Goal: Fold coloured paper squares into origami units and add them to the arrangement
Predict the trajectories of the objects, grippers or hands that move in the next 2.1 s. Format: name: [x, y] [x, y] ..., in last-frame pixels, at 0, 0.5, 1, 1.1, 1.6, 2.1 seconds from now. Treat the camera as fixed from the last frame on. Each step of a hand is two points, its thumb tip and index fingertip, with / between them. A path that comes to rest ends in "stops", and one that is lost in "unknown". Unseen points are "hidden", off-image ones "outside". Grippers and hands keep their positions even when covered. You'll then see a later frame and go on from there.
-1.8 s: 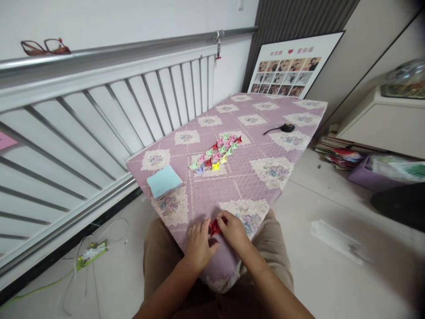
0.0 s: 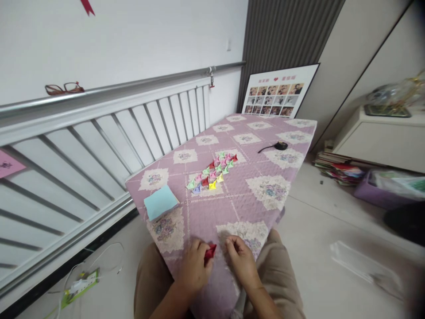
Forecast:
red origami unit: [210, 253] [211, 239] [206, 198] [206, 195] stops
left hand: [208, 259]/[211, 251] [206, 248]/[212, 243] [204, 202]/[207, 199] [203, 199]/[206, 197] [202, 199]/[201, 193] [202, 199]/[200, 193]
right hand: [227, 239]/[226, 244] [238, 221]/[236, 218] stops

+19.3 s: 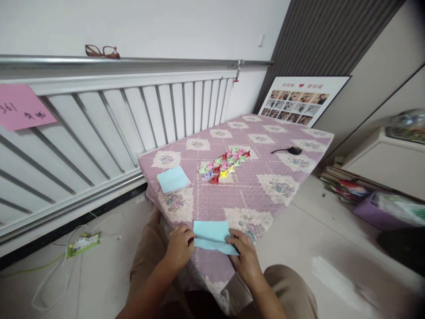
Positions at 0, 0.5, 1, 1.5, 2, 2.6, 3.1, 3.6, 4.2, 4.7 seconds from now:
light blue paper square: [213, 237] [211, 231] [211, 231] [212, 230] [212, 230] [214, 232] [214, 231] [216, 232] [219, 232] [222, 232]
left hand: [191, 240]/[196, 240] [194, 236]/[191, 236] [206, 246]/[211, 234] [200, 245]/[207, 231] [199, 240]/[205, 238] [198, 235]/[198, 238] [199, 232]/[196, 235] [209, 244]/[211, 233] [210, 238]/[210, 235] [209, 235]/[213, 235]
right hand: [229, 247]/[226, 242] [224, 229]/[229, 236] [229, 229]/[231, 227] [214, 241]/[209, 236] [214, 243]/[211, 237] [214, 239]/[216, 244] [215, 236]/[219, 240] [225, 237]/[220, 234] [233, 240]/[228, 233] [235, 239]/[231, 233]

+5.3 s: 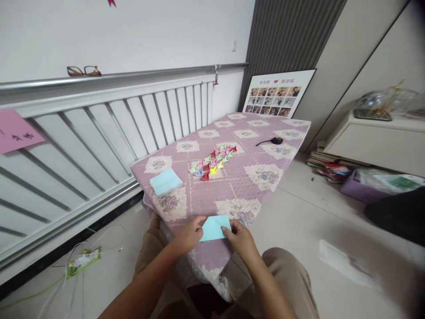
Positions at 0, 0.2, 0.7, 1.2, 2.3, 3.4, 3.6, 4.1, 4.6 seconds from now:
light blue paper square: [214, 228] [213, 228] [212, 229] [208, 231] [211, 232] [205, 232] [206, 231] [205, 233] [205, 235]
left hand: [200, 231]/[206, 219] [200, 230]/[205, 217] [202, 234]/[206, 223] [201, 233]/[205, 219] [207, 257]/[211, 228] [197, 245]/[199, 235] [202, 233]/[200, 226] [206, 229]/[205, 220] [205, 227]/[205, 222]
right hand: [223, 226]/[222, 227] [221, 226]/[220, 224] [219, 226]/[217, 224] [222, 234]/[215, 231] [217, 257]/[216, 235] [215, 230]/[211, 227] [216, 230]/[211, 226] [215, 231]/[211, 228] [215, 234]/[212, 236]

